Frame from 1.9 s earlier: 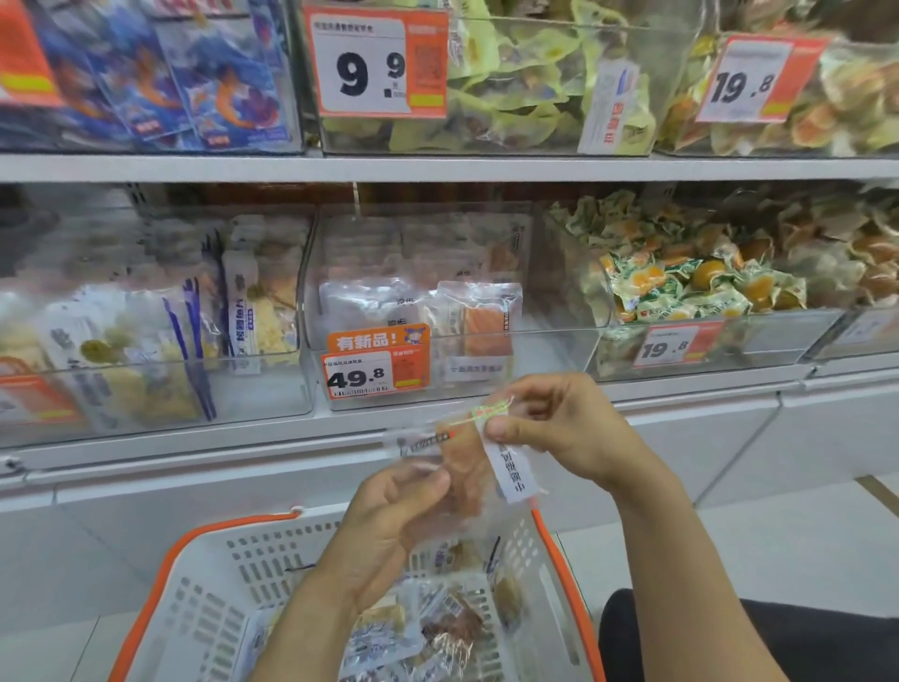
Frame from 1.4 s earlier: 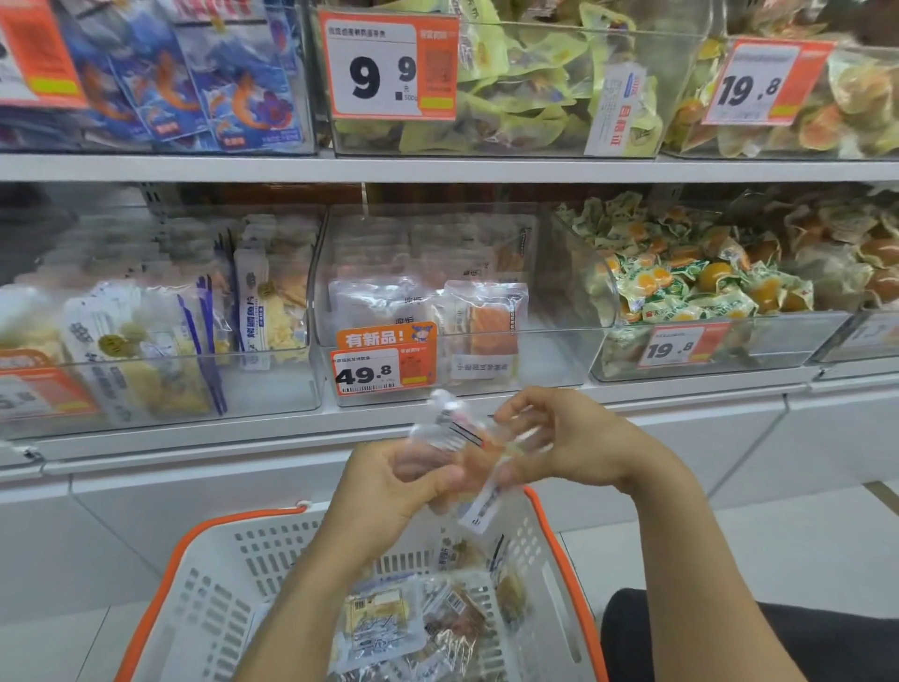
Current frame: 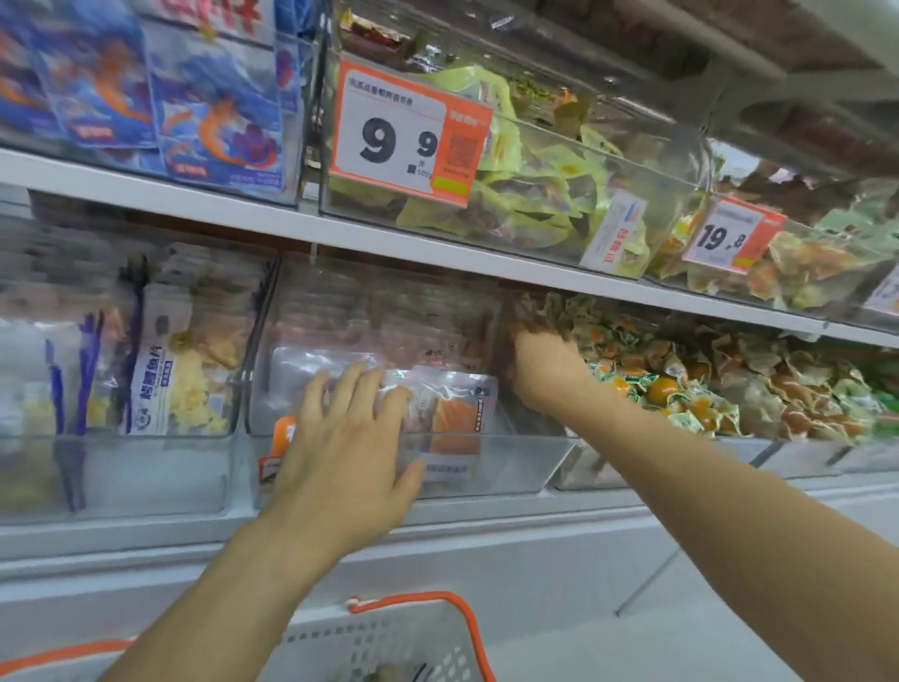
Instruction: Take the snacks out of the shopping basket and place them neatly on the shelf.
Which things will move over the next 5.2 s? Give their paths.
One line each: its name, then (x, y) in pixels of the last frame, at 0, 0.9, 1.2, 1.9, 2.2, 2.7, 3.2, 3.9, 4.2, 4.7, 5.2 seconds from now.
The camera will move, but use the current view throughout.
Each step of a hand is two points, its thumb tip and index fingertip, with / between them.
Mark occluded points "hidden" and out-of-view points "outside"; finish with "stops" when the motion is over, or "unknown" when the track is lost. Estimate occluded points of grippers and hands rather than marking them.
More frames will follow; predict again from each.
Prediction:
clear packet of orange-brown snack: hidden outside outside outside outside outside (365, 650) (523, 380) (485, 349) (475, 333) hidden

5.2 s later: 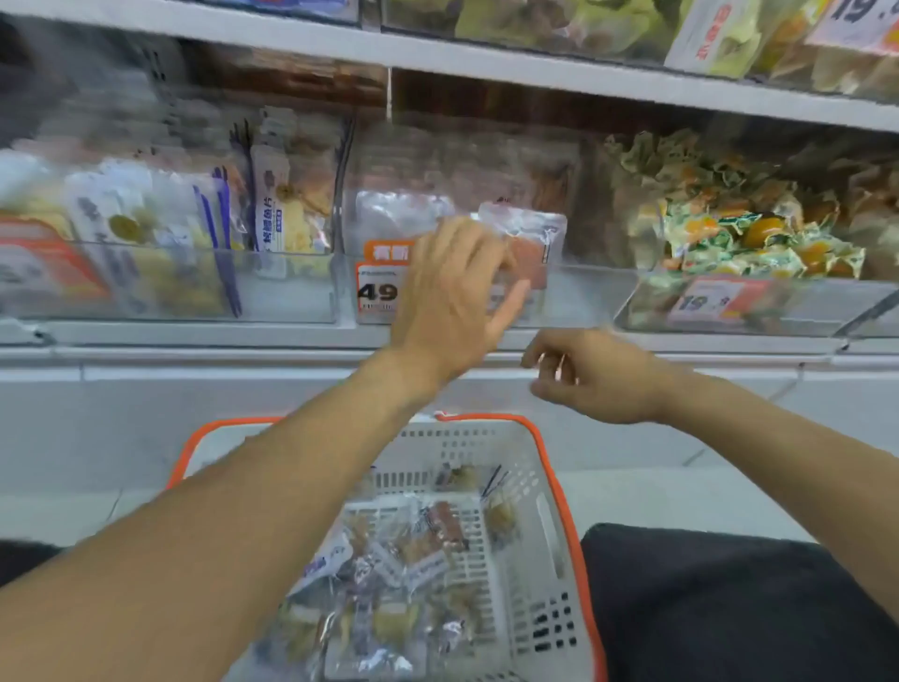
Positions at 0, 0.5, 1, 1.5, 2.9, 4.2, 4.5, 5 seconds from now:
blue-and-white fish slice packet: (379, 630) (379, 630) (357, 642) (347, 668) (395, 396) (288, 239) (264, 229) (289, 243)
left hand: (518, 279)/(494, 273) (347, 614)/(309, 571) (328, 635)/(302, 595) (331, 647)/(320, 635) (371, 409)/(375, 391) (196, 217)/(183, 177) (192, 207)/(196, 184) (313, 614)/(292, 567)
right hand: (534, 382)/(529, 363) (421, 628)/(422, 551) (398, 677)/(413, 597) outside (428, 377)/(428, 362) (300, 197)/(292, 170) (272, 269)/(254, 236) (339, 597)/(345, 573)

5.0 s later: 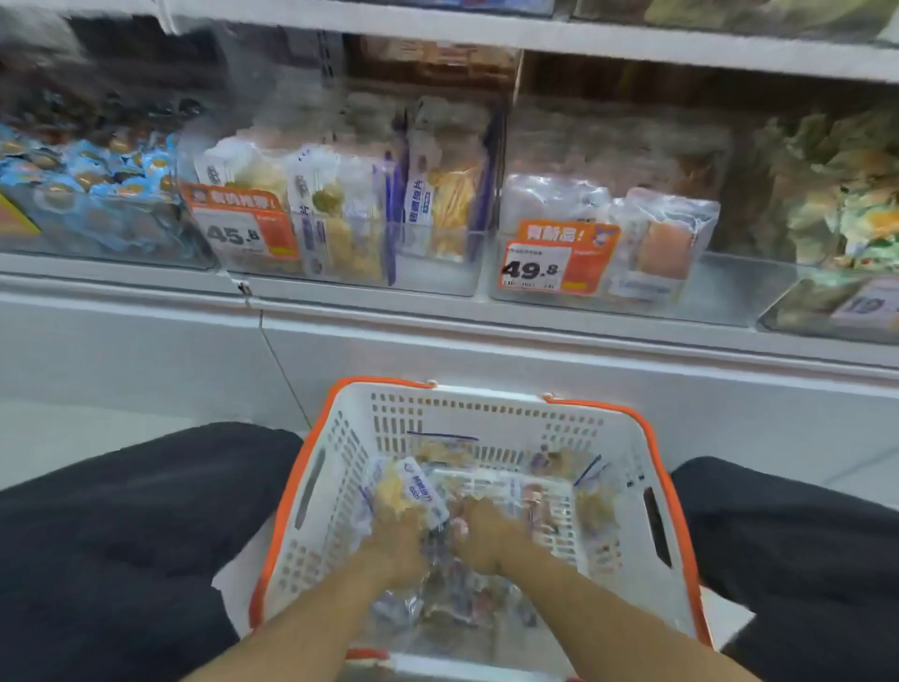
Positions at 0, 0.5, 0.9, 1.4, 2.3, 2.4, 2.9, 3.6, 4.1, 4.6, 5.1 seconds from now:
blue-and-white fish slice packet: (405, 492) (410, 489) (446, 475) (465, 442) (439, 185) (431, 199) (437, 236) stops
left hand: (428, 548)/(409, 507) (409, 515)/(385, 511) (433, 492)/(396, 474) (444, 459)/(436, 449) (389, 209)/(373, 181) (385, 212)/(372, 180) (381, 210)/(372, 170) (386, 208)/(374, 167) (426, 405)/(437, 399) (423, 549)/(409, 485) (414, 549)/(407, 504)
right hand: (452, 538)/(456, 520) (425, 526)/(447, 494) (449, 502)/(465, 494) (481, 459)/(489, 442) (451, 184)/(459, 147) (447, 183)/(443, 157) (441, 221)/(448, 174) (450, 197)/(450, 166) (464, 376)/(465, 387) (477, 593)/(474, 532) (488, 598)/(508, 541)

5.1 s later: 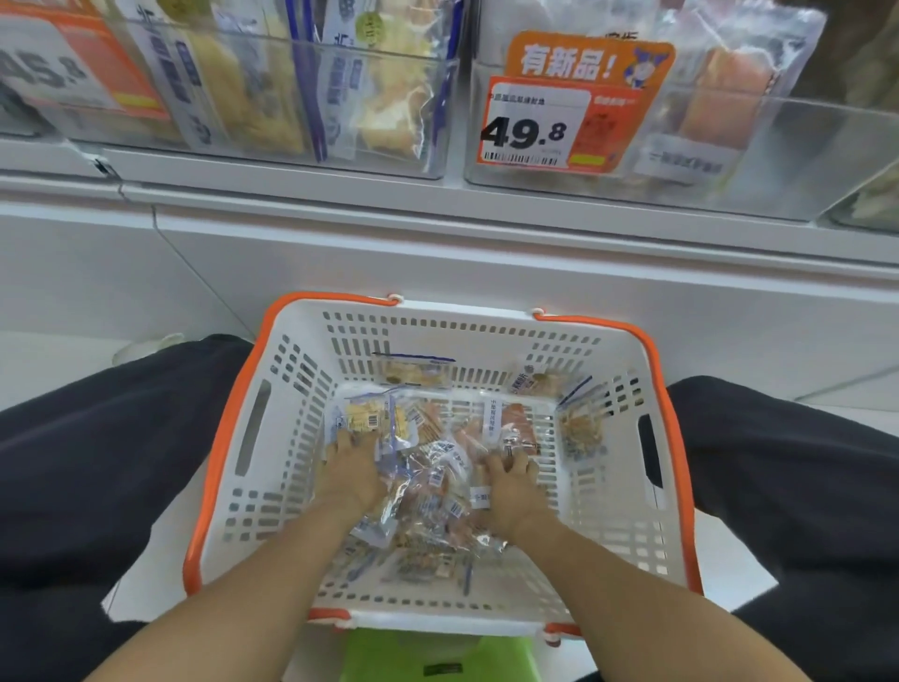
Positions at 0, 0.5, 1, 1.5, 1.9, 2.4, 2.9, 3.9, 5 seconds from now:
clear packet of orange-brown snack: hidden (435, 418) (446, 373) (482, 334) (579, 280) outside outside hidden hidden
left hand: (384, 473)/(376, 426) (450, 421)/(444, 422) (439, 377)/(436, 371) (476, 372)/(476, 340) (579, 298)/(575, 261) (664, 24)/outside (651, 48)/(604, 57) (523, 352)/(527, 342) (454, 462)/(446, 486)
right hand: (464, 517)/(487, 459) (423, 455)/(434, 425) (482, 385)/(481, 373) (516, 326)/(526, 291) (617, 282)/(651, 268) outside outside (533, 378)/(538, 382) (500, 432)/(508, 442)

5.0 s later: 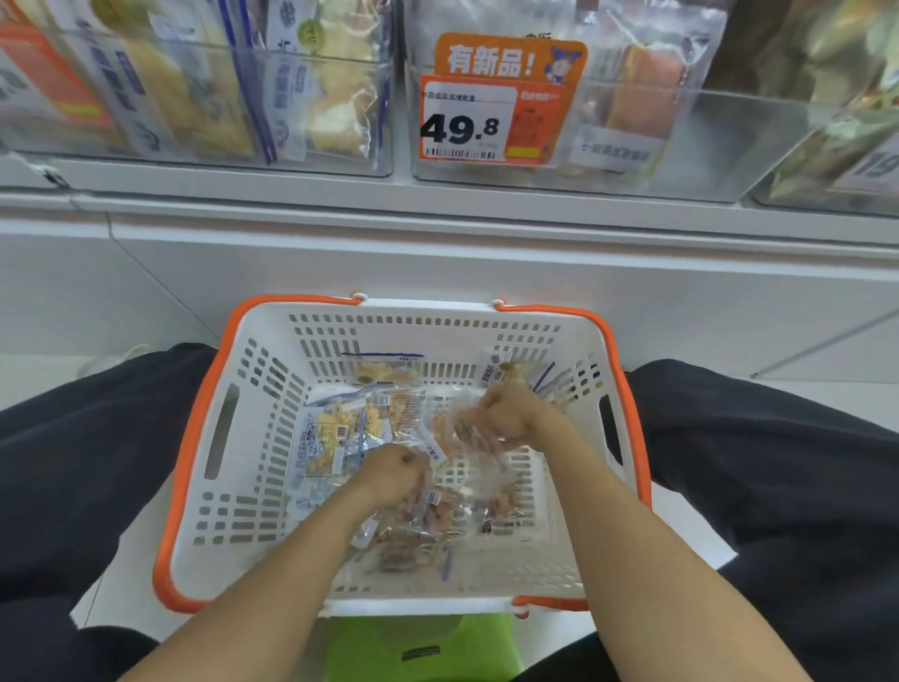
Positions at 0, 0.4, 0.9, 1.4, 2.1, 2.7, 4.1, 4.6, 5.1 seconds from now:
clear packet of orange snack slab: (471, 433) (426, 361) (513, 378) outside (754, 59) outside hidden hidden hidden
left hand: (427, 451)/(422, 475) (397, 372)/(408, 369) (466, 372)/(482, 359) (603, 49)/outside (574, 102)/(542, 72) (582, 104)/(551, 76) (401, 494)/(385, 453) (404, 517)/(398, 473) (421, 524)/(394, 514)
right hand: (470, 419)/(478, 428) (486, 376)/(447, 352) (524, 348)/(525, 321) outside (772, 58)/outside outside (437, 493)/(447, 439) (416, 520)/(427, 501) (409, 517)/(407, 522)

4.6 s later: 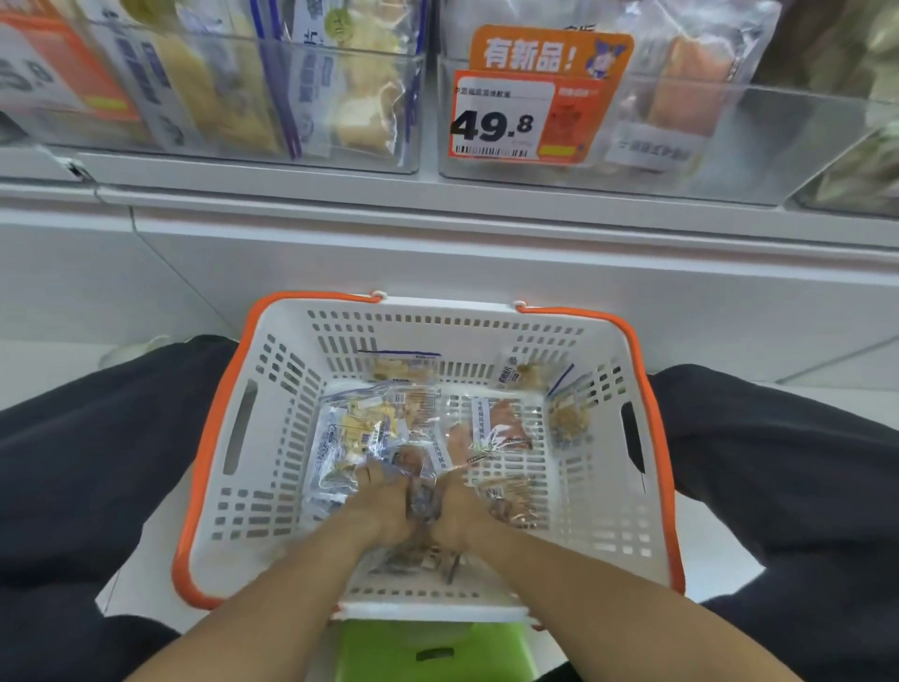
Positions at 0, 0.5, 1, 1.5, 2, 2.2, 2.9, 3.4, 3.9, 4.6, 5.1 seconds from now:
clear packet of orange-brown snack: hidden (422, 498) (428, 437) (414, 390) (485, 352) (591, 244) (796, 5) outside hidden hidden hidden
left hand: (418, 519)/(412, 474) (435, 528)/(408, 516) (461, 463)/(444, 426) (398, 367)/(424, 363) (462, 346)/(469, 327) (530, 248)/(539, 211) (650, 80)/(599, 45) (644, 78)/(585, 79) (653, 20)/outside (380, 482)/(334, 429) (413, 417)/(404, 431)
right hand: (430, 522)/(441, 503) (424, 520)/(421, 525) (433, 418)/(431, 433) (466, 376)/(457, 350) (495, 351)/(493, 283) (608, 251)/(634, 216) outside (771, 29)/outside (821, 88)/(833, 4) (432, 527)/(430, 483) (411, 405)/(420, 420)

